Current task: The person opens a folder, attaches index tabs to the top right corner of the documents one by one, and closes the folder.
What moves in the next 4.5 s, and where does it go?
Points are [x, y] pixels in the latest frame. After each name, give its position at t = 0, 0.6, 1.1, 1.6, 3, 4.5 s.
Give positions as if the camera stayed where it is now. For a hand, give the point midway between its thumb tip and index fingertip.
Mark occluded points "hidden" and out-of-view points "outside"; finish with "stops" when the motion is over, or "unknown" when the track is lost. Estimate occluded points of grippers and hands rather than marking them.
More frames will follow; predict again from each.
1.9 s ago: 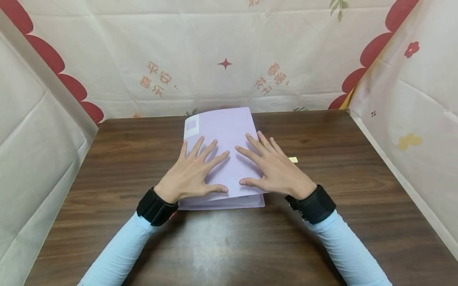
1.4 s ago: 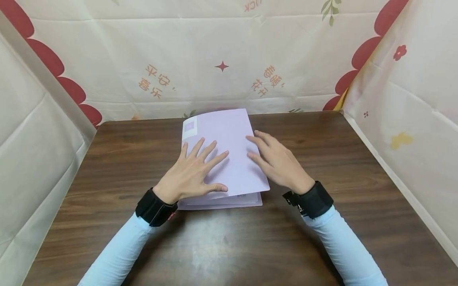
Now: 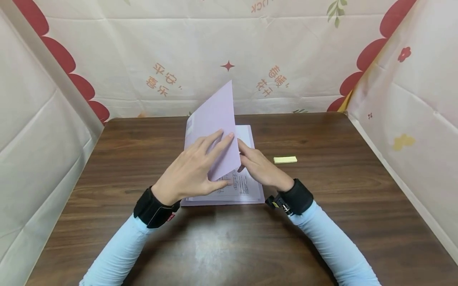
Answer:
lilac folder: [213, 147] [211, 149] [187, 155] [180, 159] stops
left hand: [239, 161] [222, 151] [152, 149] [128, 176] [164, 169] [235, 162]
right hand: [238, 147] [239, 184] [240, 183] [240, 184] [240, 184] [285, 159]

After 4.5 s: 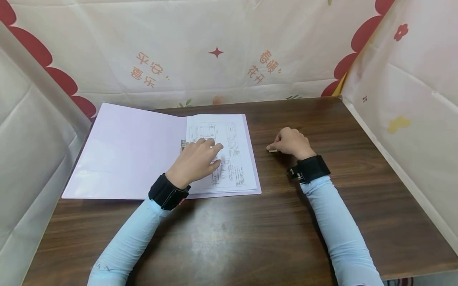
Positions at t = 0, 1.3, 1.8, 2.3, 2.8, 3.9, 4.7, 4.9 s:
yellow index tab: hidden [283, 146] [280, 147] [284, 148] [290, 147] [302, 131] [244, 116] [242, 116]
left hand: [228, 154] [281, 164] [282, 163] [282, 163] [283, 164] [272, 152] [248, 158] [247, 160]
right hand: [280, 149] [292, 140] [290, 144] [297, 142] [305, 142] [301, 131] [252, 114] [249, 113]

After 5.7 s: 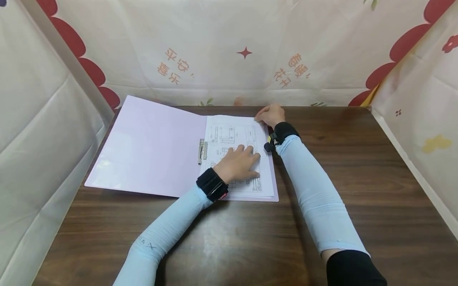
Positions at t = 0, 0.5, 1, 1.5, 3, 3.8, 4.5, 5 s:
yellow index tab: [258, 119] [260, 119] [260, 119] [262, 120] [270, 120] stops
left hand: [267, 166] [266, 166] [266, 166] [266, 165] [247, 181] [247, 185] [242, 175] [251, 164]
right hand: [264, 118] [267, 118] [268, 118] [275, 117] [267, 176] [266, 174] [276, 166] [261, 179]

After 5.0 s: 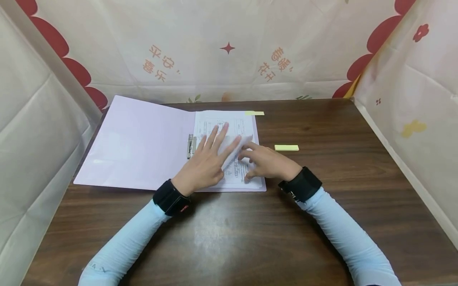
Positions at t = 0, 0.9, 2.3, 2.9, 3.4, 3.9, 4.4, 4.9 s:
white sheet with technical drawing: [224, 137] [199, 129] [168, 142] stops
left hand: [237, 155] [221, 153] [214, 160] [232, 175] [232, 174] [246, 171] [284, 161] [290, 162]
right hand: [248, 171] [249, 169] [248, 168] [285, 143] [287, 147] [292, 142] [295, 141] [298, 141]

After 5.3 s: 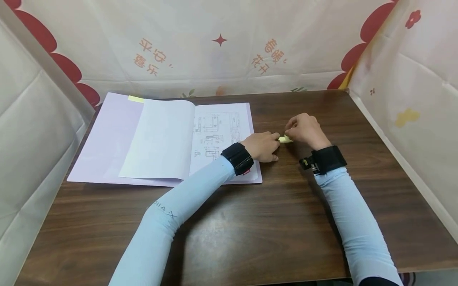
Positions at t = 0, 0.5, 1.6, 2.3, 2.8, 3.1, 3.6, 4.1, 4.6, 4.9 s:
yellow index tab: [285, 138] [286, 138] [323, 123] [311, 122] [285, 119] [254, 111] [242, 109] [236, 107] stops
left hand: [284, 154] [283, 155] [283, 155] [287, 152] [259, 146] [255, 153] stops
right hand: [294, 131] [295, 134] [328, 119] [316, 120] [290, 117] [262, 110] [250, 106] stops

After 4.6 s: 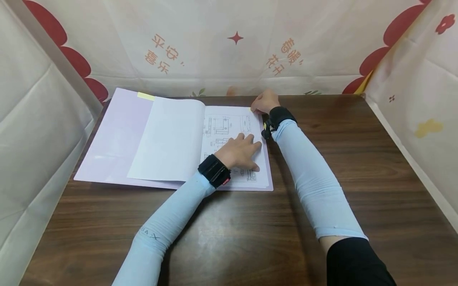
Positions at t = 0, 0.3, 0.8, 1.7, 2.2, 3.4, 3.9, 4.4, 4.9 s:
yellow index tab: [252, 109] [252, 109] [254, 109] [262, 109] stops
left hand: [267, 158] [267, 158] [267, 158] [268, 158] [269, 158] [272, 151] [270, 148] [272, 149] [293, 153]
right hand: [260, 108] [259, 109] [262, 107] [284, 104] [296, 128] [295, 143] [295, 144] [298, 142] [302, 139]

